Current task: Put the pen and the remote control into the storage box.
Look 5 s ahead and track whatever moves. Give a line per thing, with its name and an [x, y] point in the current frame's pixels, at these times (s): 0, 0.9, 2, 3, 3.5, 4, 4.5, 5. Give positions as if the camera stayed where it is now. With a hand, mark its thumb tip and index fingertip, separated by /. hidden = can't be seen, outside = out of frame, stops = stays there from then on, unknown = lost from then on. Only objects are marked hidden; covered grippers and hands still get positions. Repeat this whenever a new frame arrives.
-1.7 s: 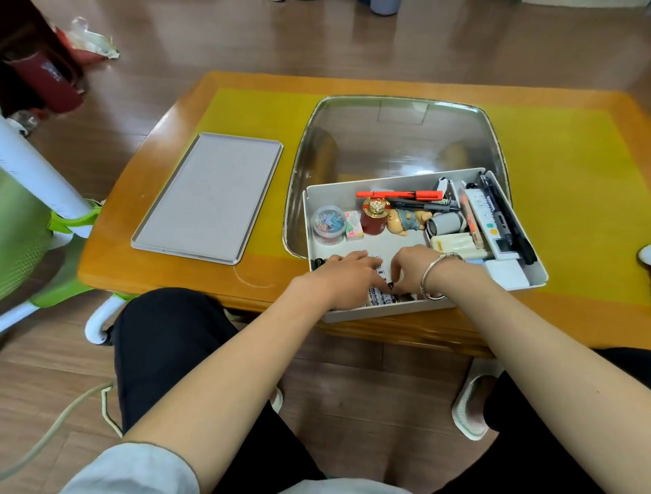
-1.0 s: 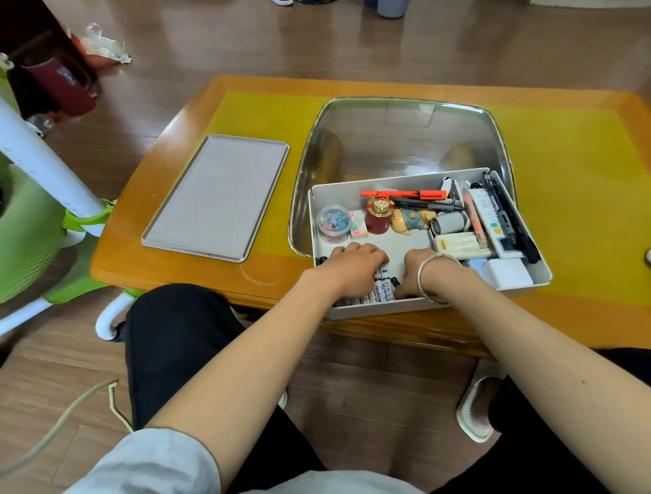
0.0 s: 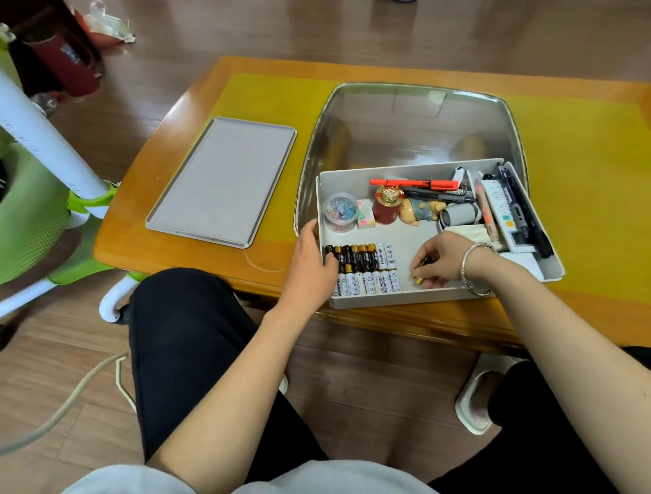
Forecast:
red pen: [415, 183] [415, 183] [415, 183] [415, 183] [415, 183] [428, 174] [420, 174] [436, 146]
gray gel pen: [437, 197] [437, 197] [437, 197] [437, 197] [437, 197] [437, 197] [427, 181] [442, 161]
black pen with translucent cap: [425, 190] [425, 190] [425, 190] [425, 190] hidden hidden hidden [419, 161]
black and gold battery: [421, 265] [401, 280] [401, 270] stops
black and gold battery: [419, 280] hidden [396, 254] [396, 253] [396, 246] stops
left hand: [331, 253]/[318, 216] [329, 254]/[319, 223] [330, 252]/[320, 226] [325, 245]/[326, 221] [333, 233]/[321, 200] [334, 225]/[324, 178] [331, 224]/[327, 182] [329, 223]/[328, 186]
right hand: [414, 273]/[414, 274] [408, 272]/[404, 276] [409, 255]/[395, 242] [403, 257]/[387, 236] [445, 189]/[452, 179] [451, 178]/[452, 173] [431, 196]/[439, 190] [441, 170]/[445, 169]

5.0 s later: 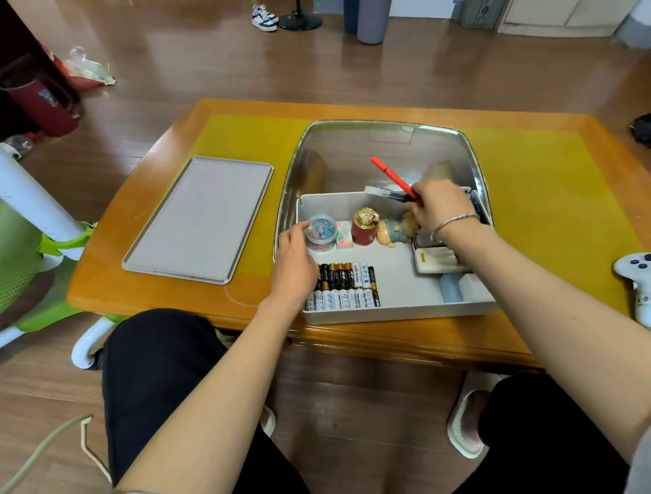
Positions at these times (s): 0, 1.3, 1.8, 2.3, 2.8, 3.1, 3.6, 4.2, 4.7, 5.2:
red pen: [399, 181] [361, 290] [367, 290] stops
gray gel pen: [403, 198] [357, 270] [352, 253] [352, 250] [347, 255] [340, 259] [341, 260] [342, 261] [354, 261] [354, 261]
black pen with translucent cap: [388, 194] [395, 291] hidden hidden hidden hidden hidden hidden hidden hidden
left hand: [307, 255]/[304, 219] [307, 236]/[308, 219] [346, 254]/[344, 240] [335, 248]/[338, 230] [387, 289]/[342, 265] [386, 290]/[342, 267] [381, 280]/[335, 258] [375, 280]/[339, 254] [356, 273]/[349, 258] [309, 270]/[291, 221]
right hand: [408, 201]/[413, 199] [364, 278]/[362, 277] [367, 260]/[367, 253] [383, 250]/[382, 245] [370, 252]/[371, 249] [371, 253]/[363, 252] [367, 257]/[363, 256] [371, 259]/[365, 256] [379, 261]/[364, 248] [383, 303]/[382, 308]

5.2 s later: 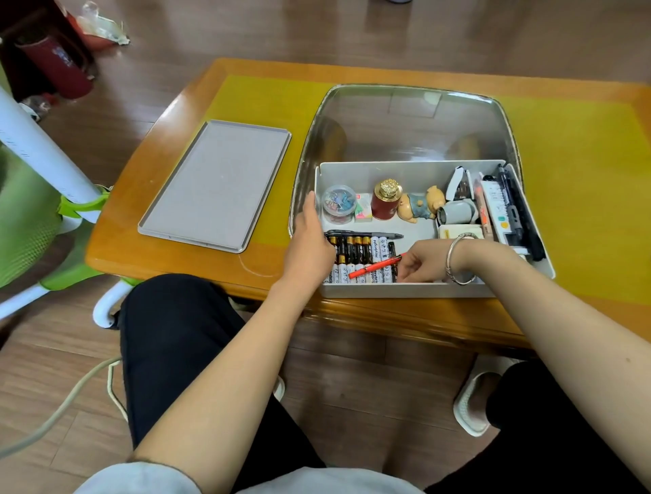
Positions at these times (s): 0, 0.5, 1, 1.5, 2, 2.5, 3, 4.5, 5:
gray gel pen: [508, 199] [508, 199] [508, 199] [508, 199] [511, 192] [411, 213] [386, 232] [357, 229] [380, 228]
left hand: [326, 243]/[309, 190] [333, 217]/[335, 191] [365, 239]/[365, 228] [365, 244]/[362, 235] [368, 248]/[367, 233] [360, 214]/[344, 176] [359, 232]/[360, 221] [396, 256]/[364, 230] [383, 242]/[359, 214]
right hand: [401, 280]/[399, 285] [407, 252]/[400, 248] [411, 240]/[409, 233] [501, 219]/[520, 214] [515, 227]/[518, 229] [443, 229]/[437, 221] [416, 233]/[412, 224] [402, 228]/[380, 226] [407, 212]/[399, 204]

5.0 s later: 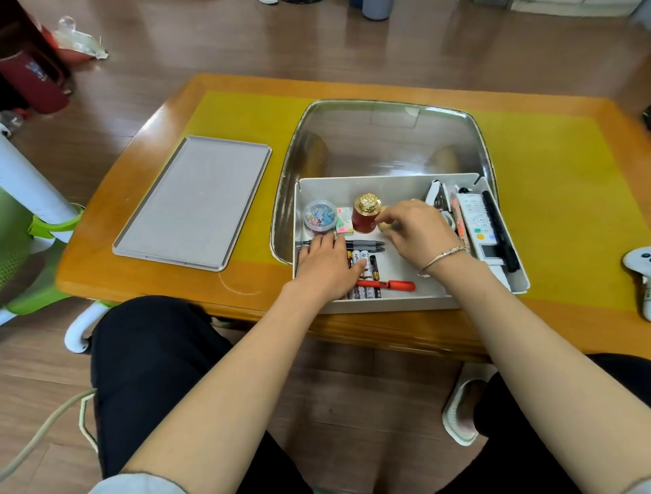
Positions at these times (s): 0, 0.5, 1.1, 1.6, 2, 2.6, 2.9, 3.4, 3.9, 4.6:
red pen: [375, 284] [375, 284] [375, 284] [375, 284] [375, 284] [375, 284] [380, 285] [384, 284] [395, 239] [394, 234]
thick black marker: [500, 230] [503, 220] [512, 216] [500, 224] [490, 201] [490, 201] [490, 201] [500, 222] [480, 216] [357, 258]
left hand: [364, 256]/[340, 229] [361, 258]/[342, 234] [358, 264]/[342, 232] [358, 265]/[342, 233] [359, 265]/[342, 232] [375, 279]/[348, 235] [370, 287]/[348, 235] [362, 284]/[360, 254] [357, 240]/[353, 241] [342, 236]/[341, 234]
right hand: [386, 226]/[379, 219] [495, 228]/[500, 212] [522, 236]/[520, 217] [501, 234]/[506, 223] [460, 238]/[466, 221] [458, 236]/[464, 223] [478, 233]/[482, 222] [504, 243]/[509, 229] [496, 234]/[497, 224] [495, 240]/[498, 232]

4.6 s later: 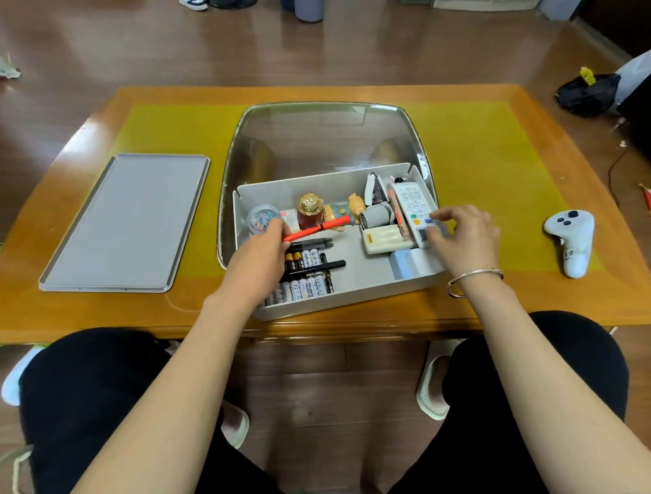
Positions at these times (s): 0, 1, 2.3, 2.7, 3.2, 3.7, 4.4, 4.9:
red pen: [313, 230] [287, 222] hidden hidden hidden hidden hidden hidden
black pen with translucent cap: hidden hidden [305, 228] [314, 204] [312, 222] [306, 238] stops
thick black marker: [307, 270] [307, 270] [307, 270] [307, 270] [307, 270] [307, 270] [303, 253] [295, 236]
left hand: [286, 238]/[285, 236] [262, 233]/[264, 228] [285, 218]/[282, 221] [286, 220]/[277, 205] [273, 237]/[282, 233] [295, 255]/[289, 241] [294, 257]/[282, 232] [291, 261]/[285, 232]
right hand: [429, 224]/[431, 215] [330, 293]/[337, 292] [324, 239]/[322, 232] [311, 200]/[318, 183] [324, 223]/[323, 213] [336, 225]/[331, 229] [333, 246]/[327, 241] [328, 231]/[325, 227]

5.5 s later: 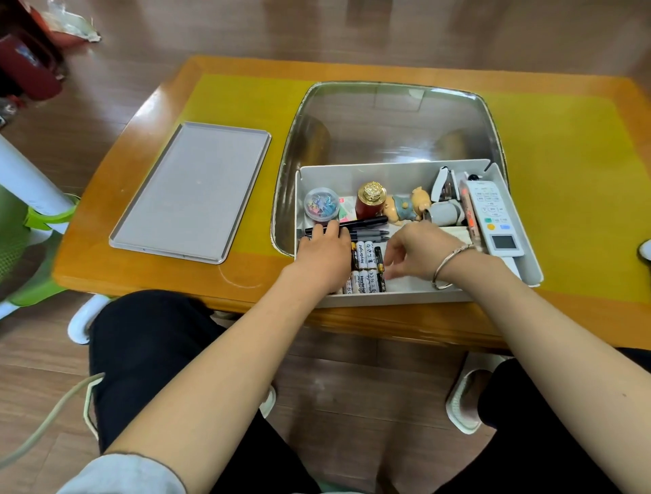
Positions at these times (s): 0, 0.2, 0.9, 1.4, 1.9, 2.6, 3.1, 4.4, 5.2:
red pen: hidden hidden [364, 253] [361, 233] [355, 231] stops
pink pen: [470, 214] [470, 214] [470, 214] [470, 214] [470, 214] hidden hidden [364, 239] [355, 238]
left hand: [336, 256]/[342, 222] [336, 235]/[345, 215] [362, 248]/[357, 247] [338, 235]/[344, 223] [348, 244]/[344, 230] [356, 248]/[349, 229] [356, 248]/[357, 219] [345, 233]/[341, 228] [373, 260]/[352, 238]
right hand: [381, 275]/[387, 267] [377, 289]/[378, 285] [380, 255]/[382, 256] [386, 234]/[385, 230] [386, 226]/[387, 215] [434, 200]/[432, 192] [465, 197]/[481, 179] [393, 239]/[393, 232] [377, 234]/[375, 229]

